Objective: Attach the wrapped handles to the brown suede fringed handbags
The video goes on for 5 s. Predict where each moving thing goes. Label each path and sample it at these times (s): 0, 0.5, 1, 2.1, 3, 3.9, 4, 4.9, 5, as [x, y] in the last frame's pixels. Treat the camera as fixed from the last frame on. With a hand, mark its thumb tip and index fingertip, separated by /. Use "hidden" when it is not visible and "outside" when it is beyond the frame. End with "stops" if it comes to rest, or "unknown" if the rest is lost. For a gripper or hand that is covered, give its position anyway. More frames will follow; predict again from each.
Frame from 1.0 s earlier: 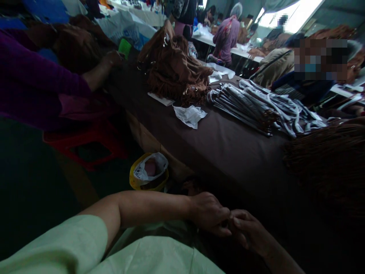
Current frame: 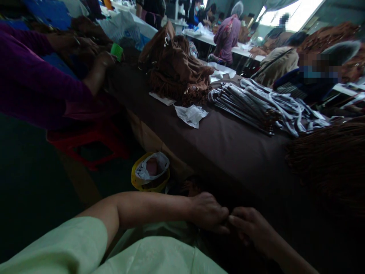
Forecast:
brown suede fringed handbag: [225, 251] [222, 237] [221, 235] [216, 241] [224, 238] [219, 238] [219, 238] [219, 243] [220, 245]
white-wrapped bag handle: hidden hidden [249, 238] hidden hidden hidden hidden hidden [256, 247]
left hand: [230, 234]/[221, 216] [233, 192]/[229, 202] [236, 193]/[230, 204] [229, 206]/[219, 209] [230, 194]/[231, 195] [239, 191]/[232, 201] [237, 195]/[228, 202] [232, 204]/[226, 211] [232, 206]/[225, 210]
right hand: [228, 216]/[233, 228] [236, 205]/[235, 214] [234, 209]/[237, 221] [225, 213]/[227, 222] [235, 204]/[236, 215] [237, 206]/[236, 211] [234, 209]/[234, 220] [231, 207]/[231, 216] [229, 208]/[233, 221]

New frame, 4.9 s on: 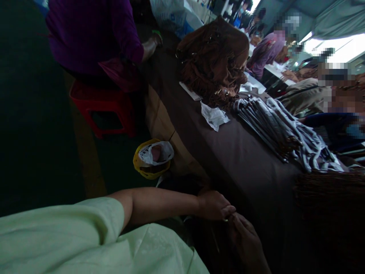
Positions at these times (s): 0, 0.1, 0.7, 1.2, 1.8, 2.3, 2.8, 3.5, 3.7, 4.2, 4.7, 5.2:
brown suede fringed handbag: [211, 245] [212, 247] [219, 248] [228, 249] [226, 268] [228, 267] outside outside outside outside outside outside
white-wrapped bag handle: hidden [249, 261] [253, 257] [256, 253] [243, 242] [233, 234] outside [289, 273] [282, 246] [255, 223] [234, 246] [239, 248]
left hand: [233, 214]/[224, 218] [232, 215]/[223, 217] [243, 219]/[234, 223] [244, 205]/[228, 211] [244, 226]/[232, 232] [224, 199]/[212, 199] outside outside outside outside outside outside
right hand: [233, 216]/[228, 224] [231, 217]/[230, 229] [239, 221]/[237, 235] [261, 232]/[243, 224] [246, 215]/[242, 207] outside outside outside outside/[277, 267] outside/[299, 272] outside outside

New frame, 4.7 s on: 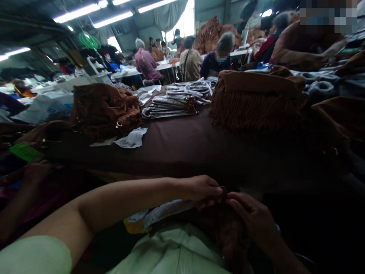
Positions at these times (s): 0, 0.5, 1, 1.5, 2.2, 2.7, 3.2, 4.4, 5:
brown suede fringed handbag: [214, 227] [209, 226] [197, 210] [194, 204] [190, 209] [193, 211] [200, 211] [189, 207] [188, 212]
white-wrapped bag handle: [174, 207] [170, 207] [164, 202] [163, 196] [164, 200] [168, 202] [180, 212] [157, 198] [166, 191]
left hand: [231, 192]/[221, 201] [225, 194]/[214, 201] [225, 191]/[215, 191] [220, 180]/[213, 179] [216, 186]/[207, 184] [216, 184]/[209, 186] [214, 177]/[207, 180] [207, 178]/[202, 182] [212, 179]/[207, 185]
right hand: [231, 205]/[225, 202] [236, 264]/[220, 243] [227, 200]/[222, 180] [220, 185]/[217, 175] [212, 188]/[212, 179] [211, 193]/[210, 183] [210, 186]/[210, 175] [213, 189]/[210, 181] [213, 194]/[209, 185]

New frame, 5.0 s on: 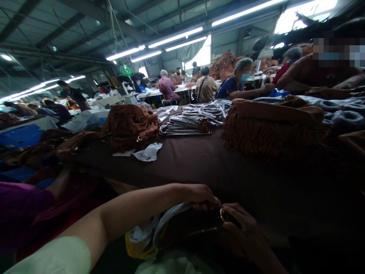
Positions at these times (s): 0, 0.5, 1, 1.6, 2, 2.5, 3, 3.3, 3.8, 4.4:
brown suede fringed handbag: [197, 237] [194, 238] [191, 241] [191, 241] [191, 241] [198, 249] [192, 235] [192, 235] [195, 245] [194, 237]
white-wrapped bag handle: [176, 209] [174, 209] [171, 208] [170, 209] [167, 222] [163, 239] [175, 200] [175, 200] [169, 209] [162, 220]
left hand: [223, 204]/[218, 210] [223, 211]/[214, 214] [218, 226]/[209, 225] [218, 224]/[206, 223] [208, 234]/[200, 229] [220, 228]/[210, 231] [220, 223]/[213, 218] [218, 225]/[215, 218] [216, 224]/[216, 224] [222, 221]/[212, 221]
right hand: [224, 221]/[220, 211] [222, 226]/[217, 215] [219, 235]/[215, 225] [217, 229]/[216, 227] [210, 235]/[213, 230] [220, 225]/[217, 218] [218, 222]/[217, 207] [213, 217]/[215, 218] [218, 215]/[217, 222] [217, 212]/[219, 221]

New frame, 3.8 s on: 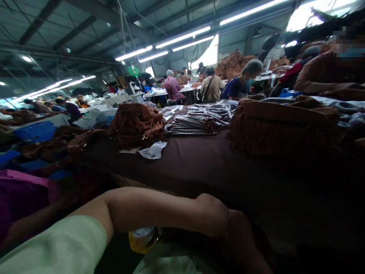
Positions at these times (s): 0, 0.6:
white-wrapped bag handle: [173, 206] [165, 216]

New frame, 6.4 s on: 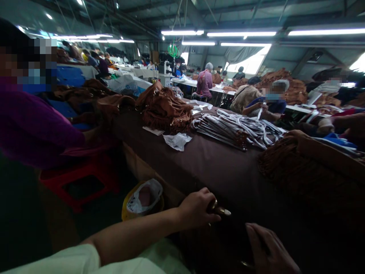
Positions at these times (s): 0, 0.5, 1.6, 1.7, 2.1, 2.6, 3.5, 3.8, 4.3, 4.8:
brown suede fringed handbag: [220, 250] [227, 273] [223, 272] outside outside outside outside outside outside outside
left hand: [219, 223]/[215, 207] [238, 247]/[227, 226] [223, 243]/[220, 228] [222, 246]/[220, 230] [222, 247]/[217, 229] [221, 253]/[216, 238] [222, 250]/[215, 238] [221, 250]/[215, 238] [220, 251]/[215, 239] [219, 254]/[214, 241]
right hand: [252, 234]/[244, 228] [237, 230]/[236, 236] [228, 229]/[227, 235] [227, 230]/[225, 238] [226, 239]/[227, 226] [222, 243]/[222, 233] [224, 238]/[222, 229] [223, 239]/[221, 230] [224, 242]/[221, 233] [223, 247]/[221, 237]

